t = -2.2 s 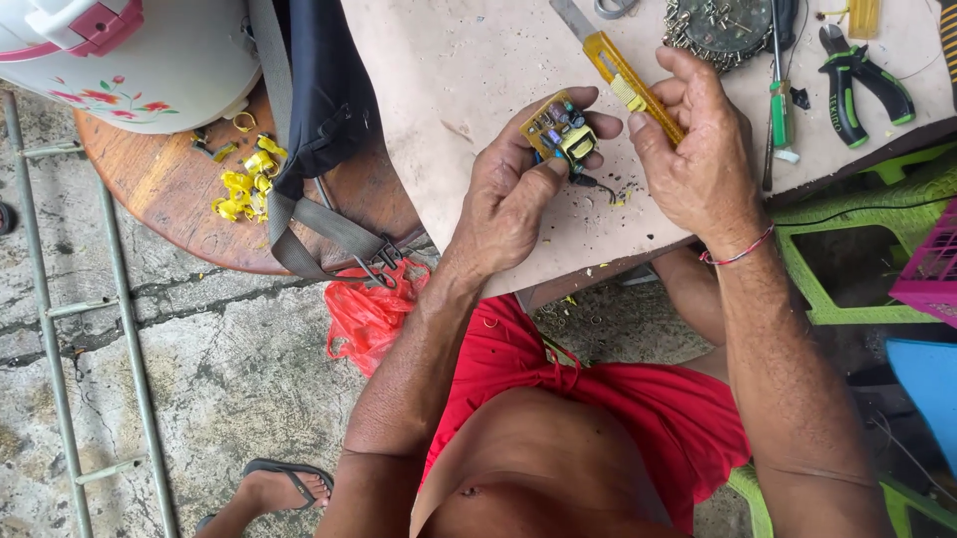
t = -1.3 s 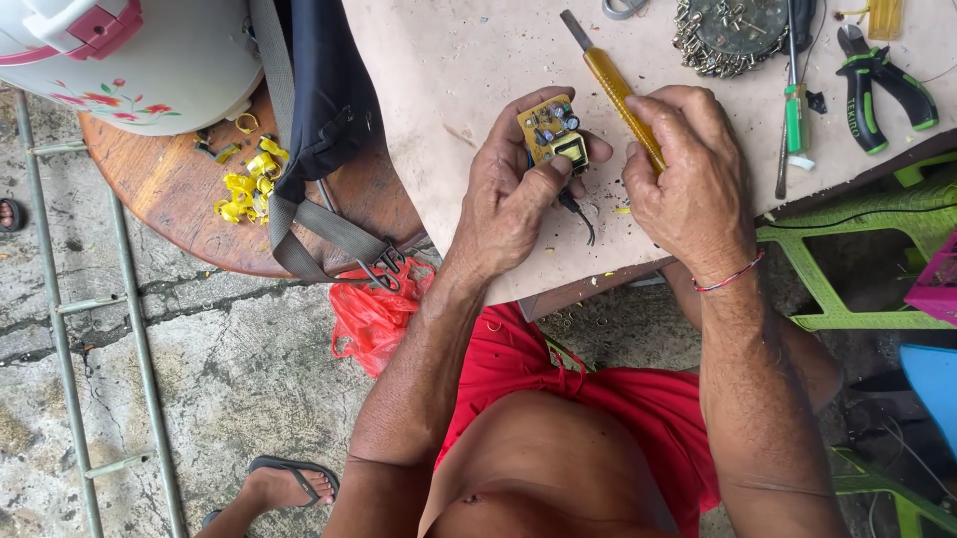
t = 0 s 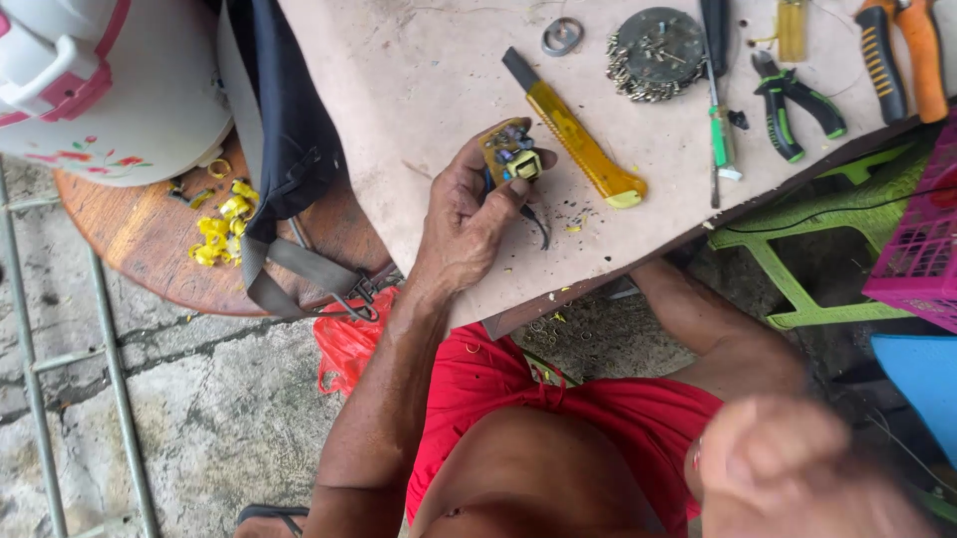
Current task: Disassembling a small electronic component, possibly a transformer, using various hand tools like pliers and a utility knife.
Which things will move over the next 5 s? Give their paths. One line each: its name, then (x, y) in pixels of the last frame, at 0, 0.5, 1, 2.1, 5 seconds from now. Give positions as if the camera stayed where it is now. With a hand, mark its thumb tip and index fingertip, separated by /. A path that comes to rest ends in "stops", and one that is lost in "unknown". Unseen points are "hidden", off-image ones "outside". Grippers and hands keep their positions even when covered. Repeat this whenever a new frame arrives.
small circuit board: (508, 151) (489, 154) (496, 170) (484, 151) (505, 155)
small yellow transformer: (525, 166) hidden hidden (498, 167) (505, 168)
left hand: (527, 183)/(525, 130) (512, 151)/(512, 153) (518, 175)/(510, 171) (501, 178)/(485, 138) (486, 176)/(479, 137)

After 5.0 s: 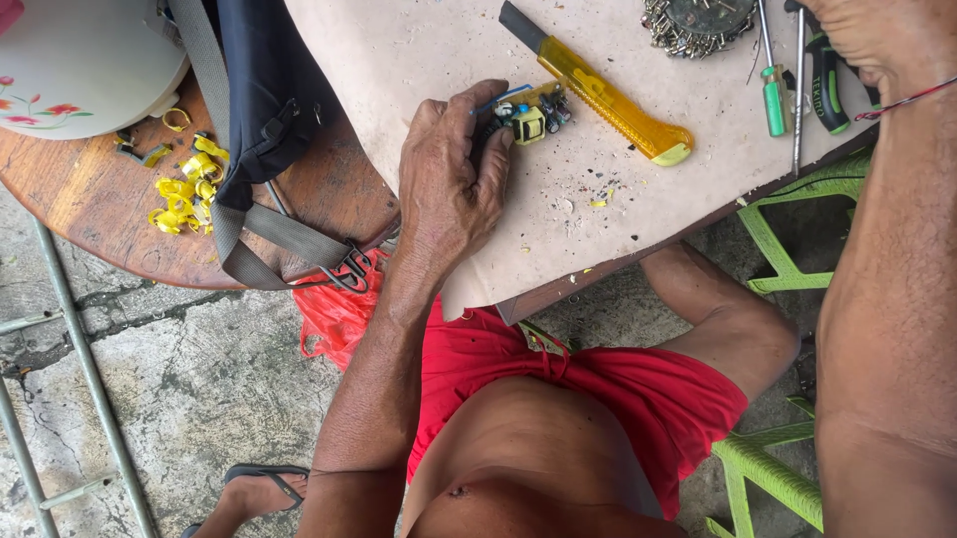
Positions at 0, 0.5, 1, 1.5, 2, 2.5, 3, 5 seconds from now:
small circuit board: (529, 111) (532, 110) (544, 123) (544, 124) (547, 121) hidden hidden (561, 120)
black-handled screwdriver: hidden hidden (776, 101) (686, 98) (688, 119) (677, 145) (537, 128) (574, 69)
left hand: (505, 136)/(499, 87) (501, 137)/(503, 93) (512, 157)/(521, 130) (514, 158)/(524, 131) (536, 159)/(528, 121) (554, 145)/(564, 110) (536, 140)/(522, 144) (553, 130)/(555, 106)

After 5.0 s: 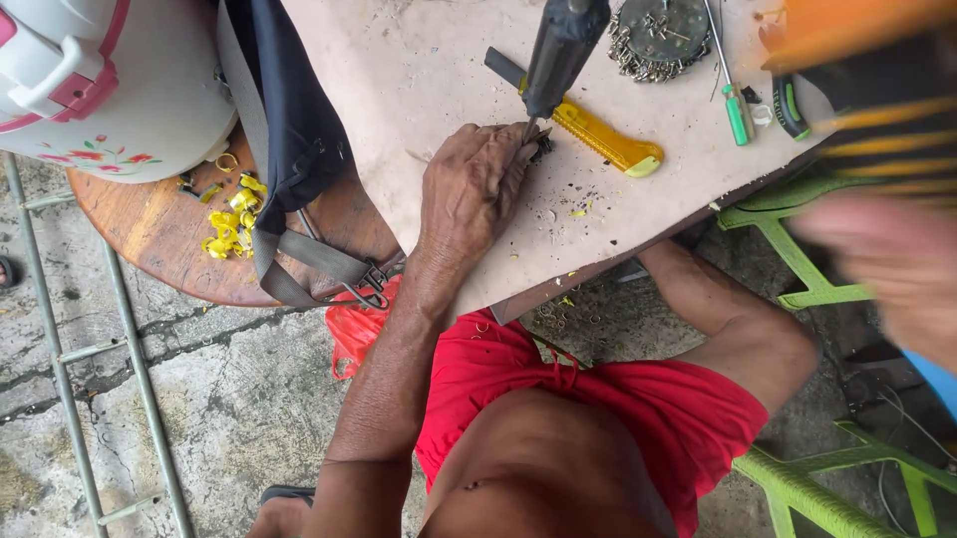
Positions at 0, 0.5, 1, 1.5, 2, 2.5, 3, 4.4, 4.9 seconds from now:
small circuit board: (535, 140) (538, 133) (539, 145) (543, 135) (540, 149) (549, 140) (543, 123) hidden hidden
black-handled screwdriver: (544, 97) (544, 80) (545, 98) (551, 82) (545, 103) (539, 100) (433, 111) (595, 241) (573, 263)
orange and black pliers: (867, 75) (747, 57) (954, 48) (715, 76) (743, 71) outside outside hidden hidden
left hand: (530, 149)/(529, 128) (531, 141)/(531, 124) (532, 148)/(531, 127) (529, 141)/(525, 124) (526, 152)/(528, 131) (532, 154)/(538, 125) (528, 135)/(529, 114) (536, 122)/(521, 139) (489, 122)/(481, 118)
right hand: (726, 224)/outside (825, 188)/(916, 132) (855, 168)/(883, 61) (745, 193)/outside (750, 174)/outside outside (870, 22)/outside (602, 271)/(595, 232) (588, 279)/(553, 274)

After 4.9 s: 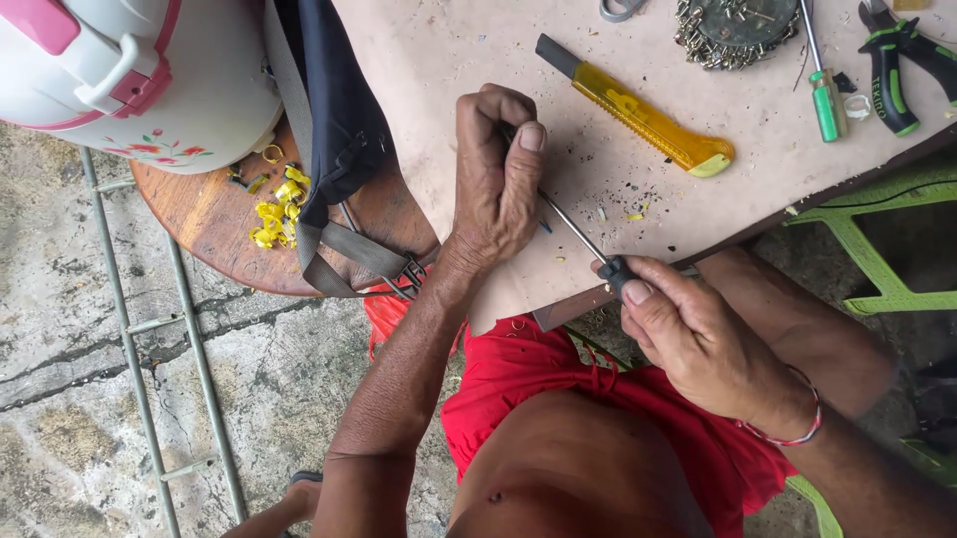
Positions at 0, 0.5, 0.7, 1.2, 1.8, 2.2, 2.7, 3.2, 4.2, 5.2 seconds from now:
small circuit board: hidden (549, 157) (558, 174) (557, 141) (570, 180) (577, 175) (566, 190) (593, 206) (613, 229) (566, 181)
small yellow transformer: hidden hidden (560, 158) (563, 125) (593, 171) (592, 168) (605, 190) (635, 198) hidden (623, 192)
black-handled screwdriver: (613, 271) (659, 294) (705, 280) (782, 254) (608, 138) (594, 139) (622, 133) (760, 152) (715, 123) (693, 140)
left hand: (528, 125)/(519, 120) (494, 118)/(479, 57) (508, 124)/(491, 54) (508, 86)/(483, 9) (524, 110)/(509, 2) (540, 119)/outside (519, 110)/(428, 3) (544, 131)/(472, 20) (571, 184)/(488, 79) (533, 105)/(535, 29)
right hand: (628, 290)/(590, 281) (684, 327)/(630, 261) (745, 312)/(677, 248) (720, 307)/(714, 274) (604, 175)/(620, 135) (574, 194)/(601, 113) (585, 209)/(613, 148) (653, 224)/(651, 169) (678, 190)/(661, 166) (618, 201)/(631, 172)

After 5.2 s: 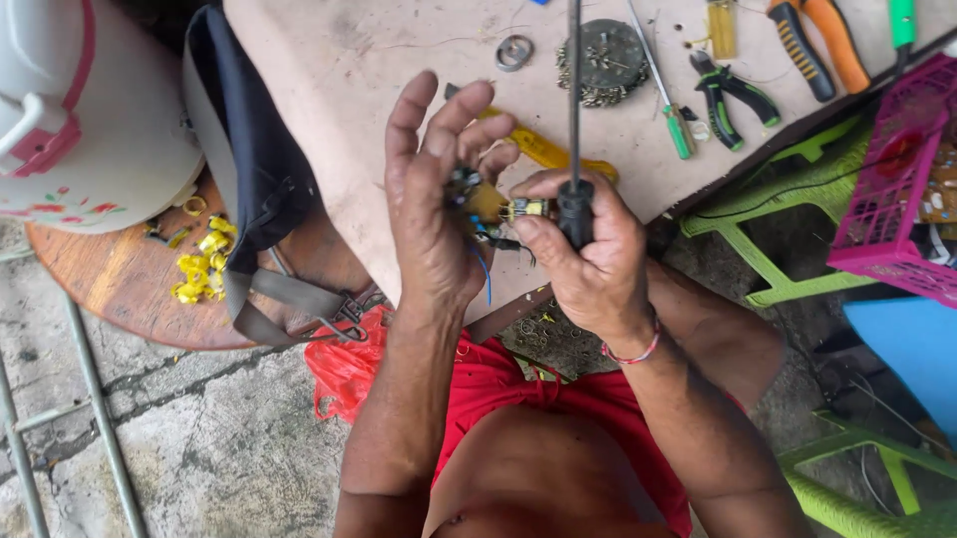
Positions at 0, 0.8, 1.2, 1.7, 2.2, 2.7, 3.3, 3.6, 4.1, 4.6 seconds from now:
small circuit board: (481, 203) (470, 175) (418, 163) (423, 161) (422, 194) (430, 213) (452, 214) (457, 210) (459, 201) (420, 165)
small yellow transformer: (529, 209) (516, 175) (468, 178) (477, 169) (457, 185) (444, 174) (464, 179) (472, 178) (479, 177) (477, 151)
black-handled screwdriver: (574, 161) (571, 117) (719, 32) (676, 42) stops
green and black wire cutters: (725, 93) (725, 93) (725, 93) (716, 83) (754, 122) (476, 230) (486, 225) (488, 225) (501, 219) (531, 212)
left hand: (444, 142)/(441, 82) (480, 183)/(490, 139) (412, 174)/(428, 141) (401, 173)/(433, 142) (432, 214)/(433, 171) (445, 234)/(440, 188) (460, 234)/(464, 189) (468, 233)/(470, 191) (467, 218)/(470, 180) (413, 166)/(438, 135)
right hand: (525, 216)/(534, 192) (529, 169)/(526, 153) (717, 50)/(729, 18) (708, 120)/(742, 72) (762, 131)/(739, 131) (523, 246)/(543, 233) (527, 240)/(540, 224) (524, 240)/(545, 228) (511, 222)/(513, 214) (530, 219)/(528, 225)

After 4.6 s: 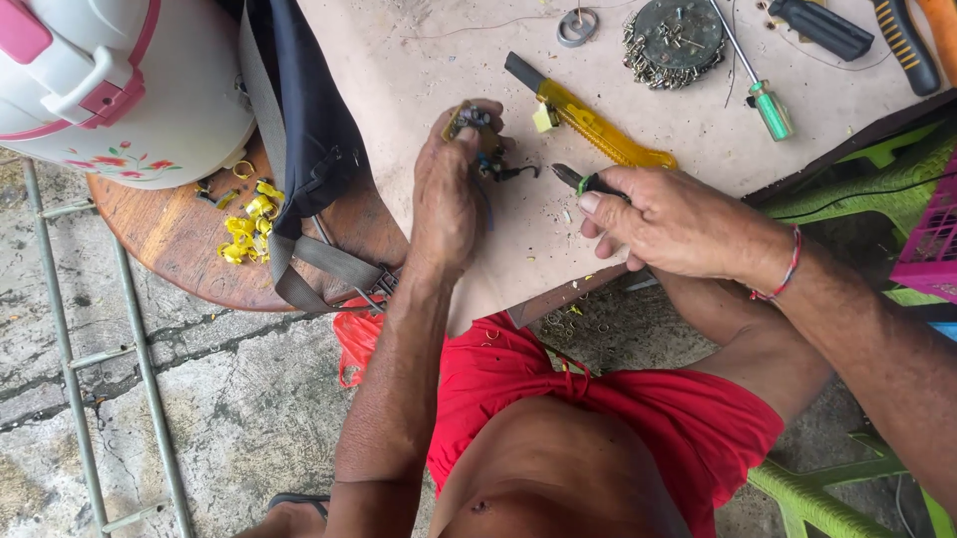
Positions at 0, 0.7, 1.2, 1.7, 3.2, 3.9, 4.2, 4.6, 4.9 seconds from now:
small yellow transformer: (546, 117) (546, 117) (528, 126) (557, 175) (544, 178) (598, 192) (607, 214) stops
yellow utility knife: (592, 121) (592, 121) (592, 121) (591, 120) (610, 98) (718, 263) (677, 265) (619, 233) (618, 234)
green and black wire cutters: (595, 188) (748, 253) (688, 139) (716, 132) stops
left hand: (469, 135)/(496, 105) (493, 20)/(465, 27) (534, 142)/(521, 111) (577, 198)/(549, 178) (554, 206)/(529, 160) (594, 219)/(585, 181) (597, 227)/(610, 194) (597, 225)/(615, 201) (597, 224)/(617, 201)
right hand: (583, 200)/(578, 207) (723, 265)/(728, 211) (678, 158)/(699, 100) (650, 177)/(645, 167) (643, 149)/(644, 98) (716, 289)/(709, 269) (684, 281)/(680, 243) (653, 274)/(625, 226) (657, 284)/(628, 233)

